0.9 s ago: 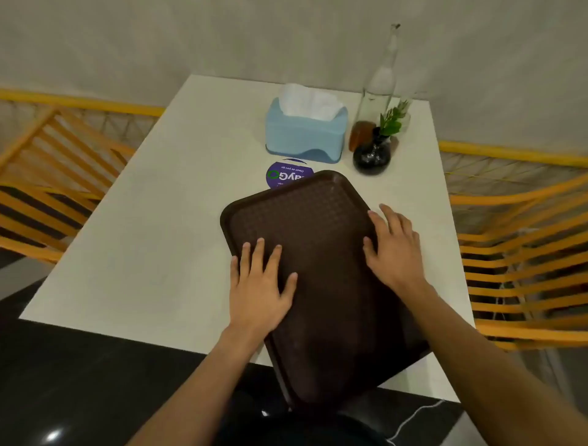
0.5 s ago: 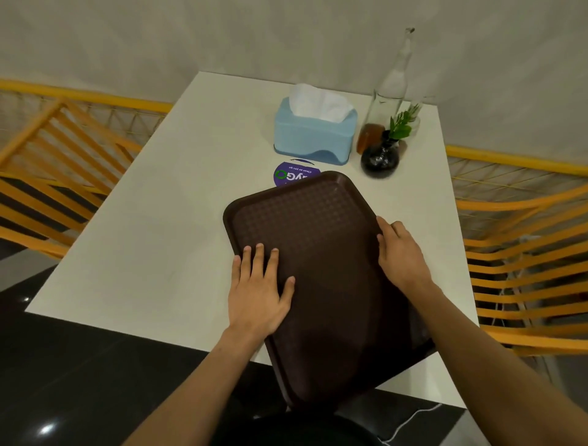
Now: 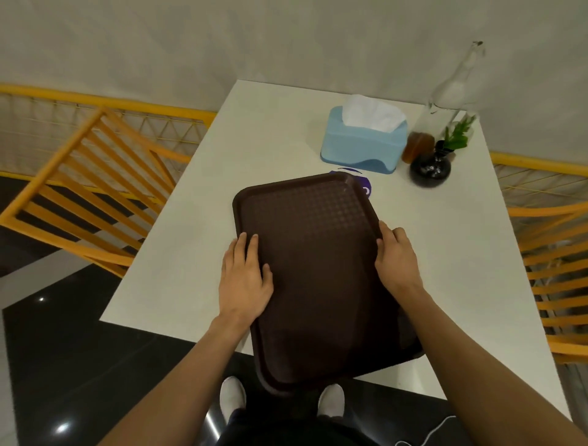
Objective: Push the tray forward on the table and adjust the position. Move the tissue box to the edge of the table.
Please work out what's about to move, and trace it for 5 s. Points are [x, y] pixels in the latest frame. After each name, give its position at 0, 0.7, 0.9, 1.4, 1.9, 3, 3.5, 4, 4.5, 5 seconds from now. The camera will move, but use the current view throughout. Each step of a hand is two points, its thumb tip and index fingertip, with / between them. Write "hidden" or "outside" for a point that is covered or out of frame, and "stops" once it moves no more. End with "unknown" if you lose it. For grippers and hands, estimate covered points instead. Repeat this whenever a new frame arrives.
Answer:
dark brown plastic tray: [318, 271] [258, 252] [258, 251] [245, 220] [243, 215] [246, 204] [245, 210] [240, 208] stops
left hand: [266, 262]/[252, 237] [197, 241]/[191, 214] [196, 254]/[186, 223] [193, 218]/[180, 191] [182, 227]/[169, 201] [194, 214]/[178, 186] [192, 219]/[176, 190] [191, 219]/[174, 189] [215, 193]/[218, 171] [330, 148]/[314, 117]
right hand: [380, 239]/[382, 222] [308, 260]/[336, 238] [295, 266]/[332, 244] [282, 226]/[315, 209] [288, 243]/[318, 222] [280, 225]/[311, 207] [279, 232]/[311, 213] [281, 233]/[312, 214] [303, 222]/[320, 207] [382, 151]/[400, 133]

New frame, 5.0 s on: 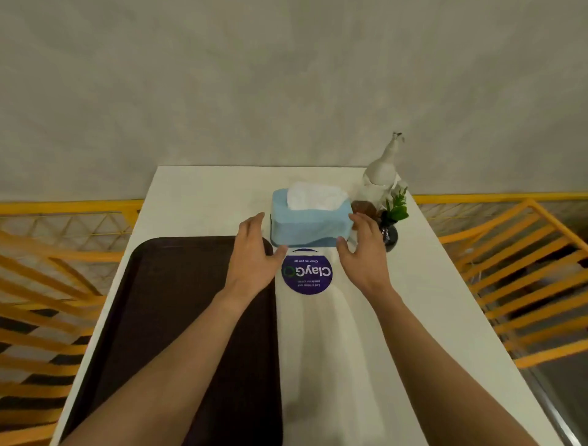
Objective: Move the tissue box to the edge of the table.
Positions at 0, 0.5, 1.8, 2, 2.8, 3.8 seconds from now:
light blue tissue box: [311, 219] [313, 216] [208, 181] [182, 166] [185, 167] [187, 166]
left hand: [286, 245]/[262, 213] [308, 238]/[262, 202] [188, 198]/[169, 172] [161, 182]/[144, 157] [168, 178]/[154, 160] [173, 177]/[154, 157]
right hand: [338, 237]/[350, 215] [332, 239]/[350, 212] [229, 197]/[247, 178] [199, 181]/[219, 162] [198, 176]/[214, 162] [202, 179]/[218, 165]

